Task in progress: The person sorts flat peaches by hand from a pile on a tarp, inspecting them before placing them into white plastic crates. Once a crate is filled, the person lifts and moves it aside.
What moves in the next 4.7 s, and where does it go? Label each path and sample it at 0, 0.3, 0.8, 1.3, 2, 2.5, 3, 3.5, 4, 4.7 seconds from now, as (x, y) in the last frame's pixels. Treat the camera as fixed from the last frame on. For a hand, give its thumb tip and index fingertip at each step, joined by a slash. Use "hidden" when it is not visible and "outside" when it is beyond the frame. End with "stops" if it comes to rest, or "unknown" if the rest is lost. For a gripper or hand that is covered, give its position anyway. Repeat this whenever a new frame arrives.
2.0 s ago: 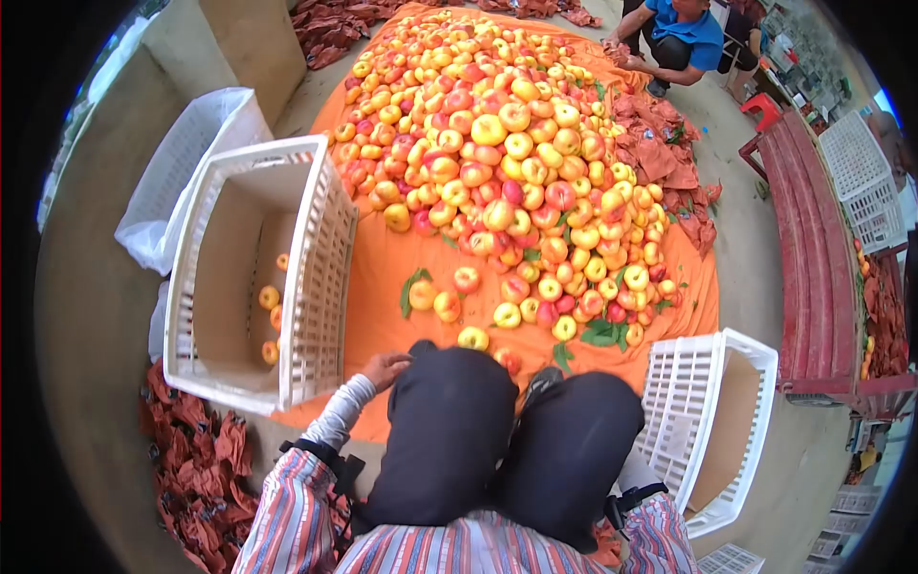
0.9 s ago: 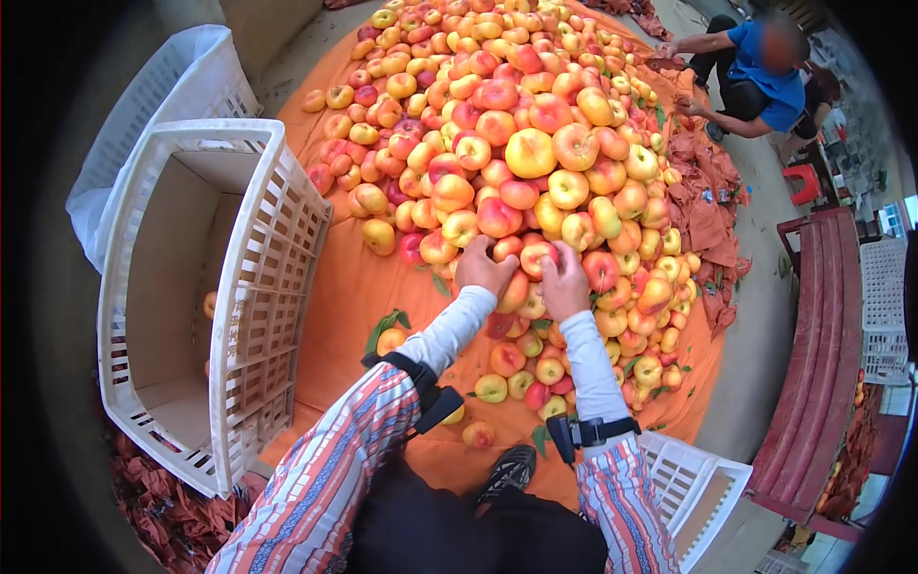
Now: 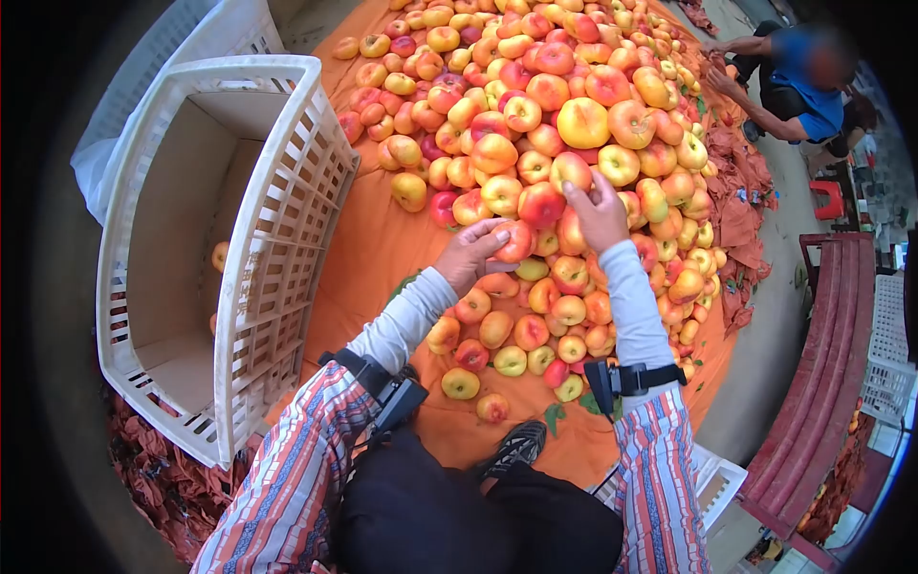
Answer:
small red flat peach: (514, 241) (482, 276) (456, 317) (193, 396) hidden hidden hidden hidden hidden hidden
red and yellow flat peach: (571, 232) (554, 280) (509, 295) (217, 330) hidden hidden hidden hidden hidden hidden
red-orange flat peach: (571, 172) (524, 242) (475, 273) (164, 313) hidden hidden hidden hidden hidden hidden
orange flat peach: hidden hidden hidden hidden (502, 290) (502, 290) (490, 315) (512, 320) (523, 312) (156, 289)
red and yellow flat peach: hidden hidden hidden hidden hidden hidden hidden (569, 362) (524, 340) (186, 363)
yellow-orange flat peach: hidden hidden hidden hidden hidden hidden (502, 292) (568, 390) (543, 363) (197, 276)
left hand: (503, 226)/(515, 223) (492, 228)/(513, 247) (462, 268)/(491, 271) (145, 329)/(197, 278) (196, 301)/(203, 278) (486, 286)/(486, 260) (476, 316)/(481, 295) (504, 334)/(507, 307) (519, 311)/(524, 310) (141, 311)/(184, 238)
right hand: (567, 188)/(573, 173) (530, 268)/(539, 228) (523, 285)/(515, 275) (515, 316)/(525, 296) (500, 250)/(516, 223) (547, 317)/(550, 304) (500, 306)/(512, 283) (580, 367)/(572, 353) (521, 351)/(536, 325) (591, 336)/(609, 335)

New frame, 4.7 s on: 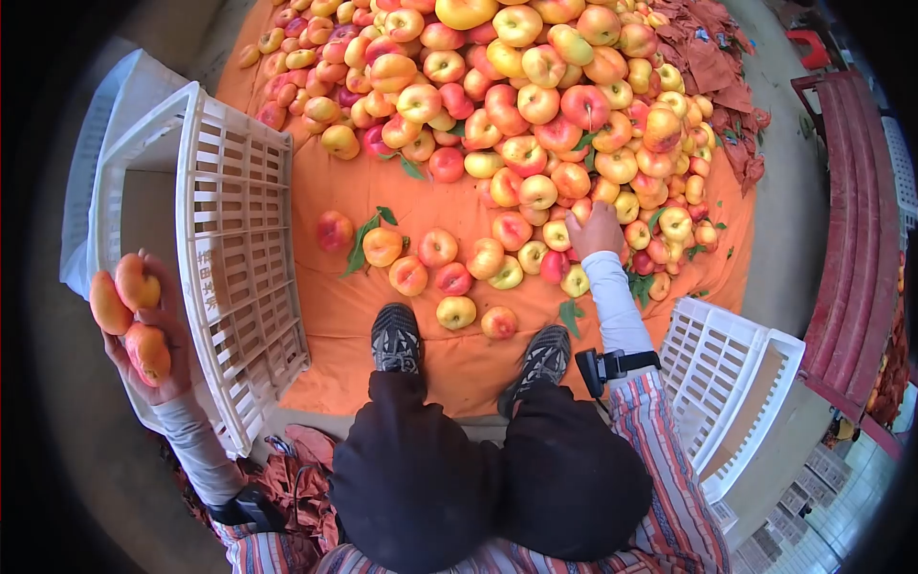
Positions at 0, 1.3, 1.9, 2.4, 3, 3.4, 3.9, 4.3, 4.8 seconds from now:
orange blushed flat peach: (489, 192) (494, 196) (478, 216) (367, 226) (133, 300) hidden hidden hidden hidden
yellow-orange flat peach: hidden (579, 235) (540, 230) (364, 285) (152, 339) hidden hidden hidden hidden
orange flat peach: (582, 212) (574, 269) (538, 266) (405, 263) (157, 295) hidden hidden hidden hidden
golden yellow flat peach: (506, 187) (506, 187) (506, 187) (506, 187) (506, 187) (506, 187) (515, 191) (498, 204) (490, 204)
left hand: (105, 322)/(123, 260) (496, 193)/(489, 187) (466, 206)/(484, 208) (346, 224)/(398, 224) (127, 298)/(149, 275) (145, 295)/(144, 281) (505, 204)/(518, 189) (489, 219)/(496, 192) (479, 200)/(487, 201)
right hand: (572, 214)/(595, 208) (571, 235)/(570, 230) (525, 236)/(542, 212) (530, 218)/(550, 202) (575, 251)/(586, 235) (545, 244)/(561, 224) (530, 227)/(543, 203) (529, 222)/(535, 194) (539, 219)/(539, 199)

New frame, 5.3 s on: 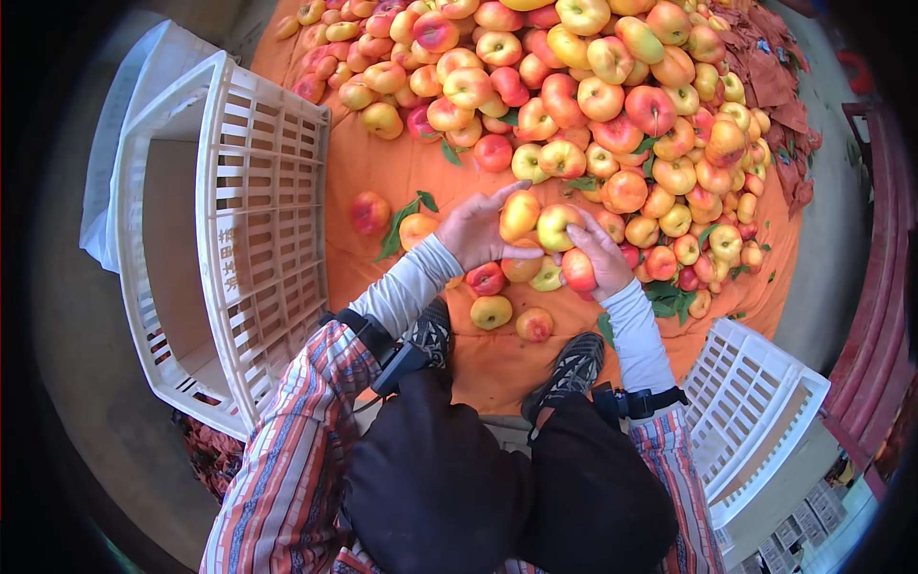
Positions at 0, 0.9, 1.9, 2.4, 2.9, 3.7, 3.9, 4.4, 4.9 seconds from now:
golden yellow flat peach: (519, 215) (514, 249) (124, 304) hidden hidden hidden hidden hidden hidden
greenish yellow flat peach: (559, 227) (549, 210) (169, 361) hidden hidden hidden hidden hidden hidden
small red flat peach: (579, 268) (559, 256) (168, 288) hidden hidden hidden hidden hidden hidden
yellow flat peach: (578, 262) (578, 262) (578, 262) (565, 263) (565, 265) (505, 266) (499, 259) (499, 291) (391, 297)
pale yellow flat peach: (546, 274) (546, 274) (546, 274) (537, 282) (535, 268) (533, 240) (529, 241) (531, 277) (425, 260)
red-orange flat peach: hidden hidden (614, 231) (614, 231) (614, 231) (592, 251) (570, 253) (562, 267) (472, 228)
left hand: (497, 191)/(534, 187) (517, 244)/(523, 233) (121, 309)/(149, 273) (157, 288)/(158, 286) (528, 255)/(534, 264) (525, 216)/(561, 233) (511, 210)/(551, 225) (528, 247)/(553, 242) (406, 231)/(448, 212)
right hand: (574, 229)/(558, 215) (559, 212)/(554, 199) (599, 302)/(616, 283) (542, 300)/(556, 261) (544, 281)/(577, 250) (615, 253)/(594, 240) (587, 263)/(581, 237) (585, 245)/(562, 240) (616, 273)/(635, 257)

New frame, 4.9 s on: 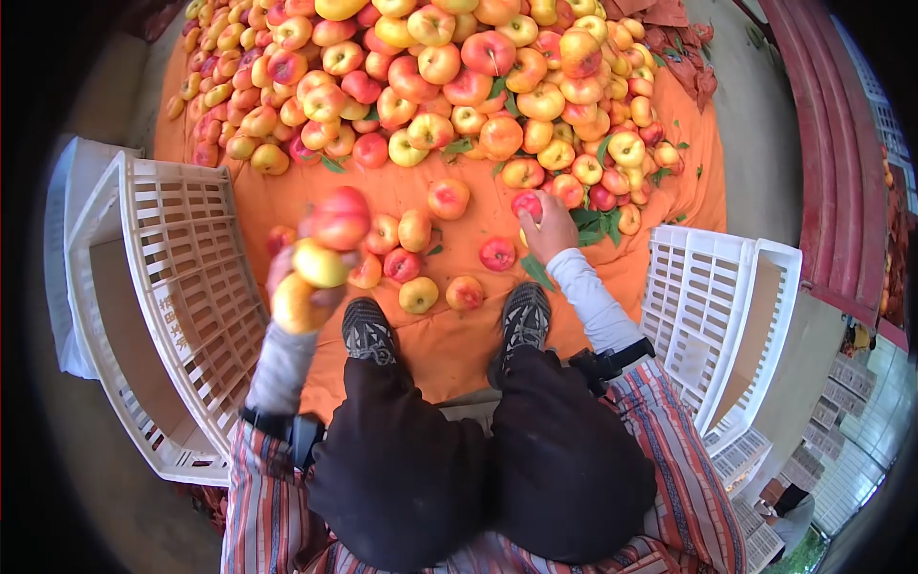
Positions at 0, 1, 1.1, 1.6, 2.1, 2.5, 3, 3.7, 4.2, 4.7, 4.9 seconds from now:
crimson and yellow flat peach: (528, 205) (564, 246) (566, 246) (507, 243) (467, 236) (450, 238) (433, 240) (447, 244) (495, 232) (524, 222) (451, 206)
yellow flat peach: (535, 232) (535, 232) (535, 232) (535, 232) (535, 232) (535, 234) (539, 238) (446, 197) (194, 261) hidden hidden
left hand: (287, 241)/(321, 214) (125, 354)/(121, 342) (112, 336)/(103, 313) (483, 226)/(484, 220) (470, 232)/(481, 209) (452, 231)/(463, 216) (433, 215)/(446, 221) (448, 190)/(454, 192) (184, 279)/(183, 245) (184, 356)/(164, 358) (142, 384)/(140, 364)
right hand: (516, 215)/(531, 193) (581, 226)/(565, 218) (581, 229)/(565, 220) (530, 227)/(506, 212) (468, 264)/(484, 222) (510, 235)/(521, 214) (532, 246)/(544, 218) (454, 227)/(445, 229) (522, 213)/(486, 218) (543, 218)/(508, 215) (435, 263)/(405, 184)

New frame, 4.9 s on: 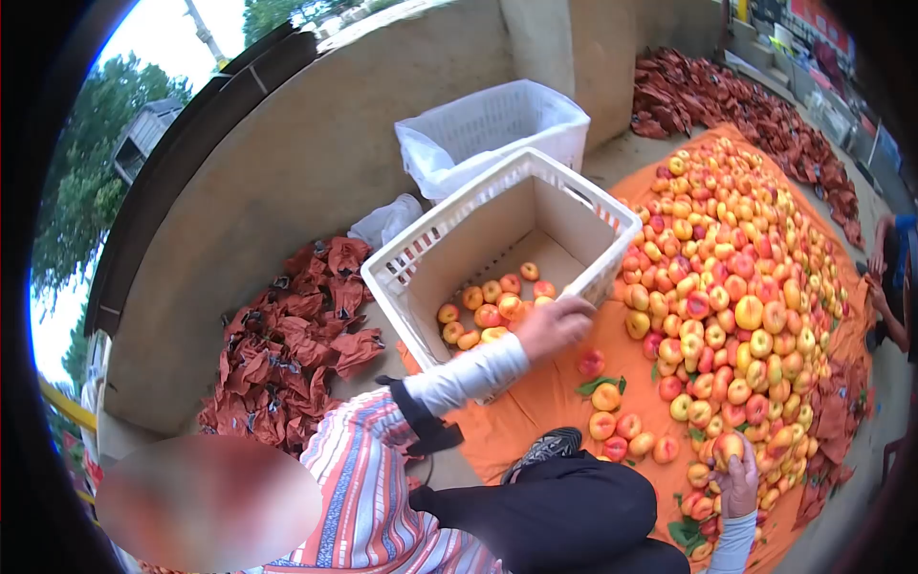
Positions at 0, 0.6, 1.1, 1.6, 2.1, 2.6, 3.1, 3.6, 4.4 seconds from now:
crimson and yellow flat peach: (729, 451) (711, 431) (721, 498) (715, 560) outside outside outside (733, 556) (740, 570)
left hand: (586, 324)/(590, 317) (716, 424)/(729, 412) (730, 505)/(737, 491) (675, 414)/(676, 413) (614, 381)/(619, 384) (585, 370)/(584, 370) (590, 390)/(590, 389) (597, 390)/(593, 391) (728, 456)/(719, 465)
right hand: (734, 457)/(736, 433) (724, 450)/(718, 433) (725, 515)/(723, 495) (727, 573)/(734, 552) outside outside outside (745, 554)/(738, 556) (758, 519)/(757, 518)

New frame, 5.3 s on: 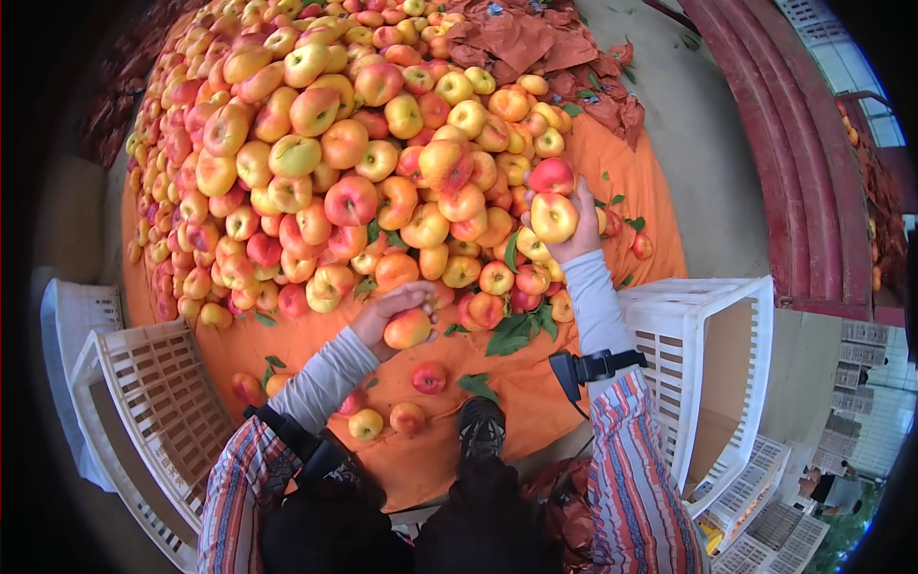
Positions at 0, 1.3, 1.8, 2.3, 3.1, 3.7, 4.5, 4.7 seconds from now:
orange blushed flat peach: (407, 329) (368, 376) (237, 446) hidden hidden hidden hidden hidden
yellow-orange flat peach: (554, 217) hidden (220, 421) hidden hidden hidden hidden hidden
red flat peach: (551, 178) (336, 358) (185, 425) hidden hidden hidden hidden hidden
red flat peach: hidden (259, 335) (259, 335) (259, 335) (291, 299) (289, 332) (289, 379) (289, 379)
greenish yellow flat peach: hidden (313, 301) (313, 301) (313, 301) (313, 301) (319, 339) (326, 338) hidden
yellow and red flat peach: hidden (285, 325) (285, 325) (292, 315) (307, 339) (341, 373) (344, 337) (345, 375)
left hand: (417, 290)/(432, 287) (322, 353)/(367, 350) (174, 436)/(209, 400) (159, 497)/(169, 489) (289, 307)/(279, 284) (316, 361)/(315, 331) (310, 319)/(312, 305) (343, 356)/(345, 347)
right hand: (584, 178)/(547, 174) (336, 379)/(328, 328) (431, 364)/(426, 352) (327, 301)/(319, 268) (328, 333)/(338, 274) (358, 353)/(363, 339) (368, 328)/(382, 318) (378, 370)/(384, 357)

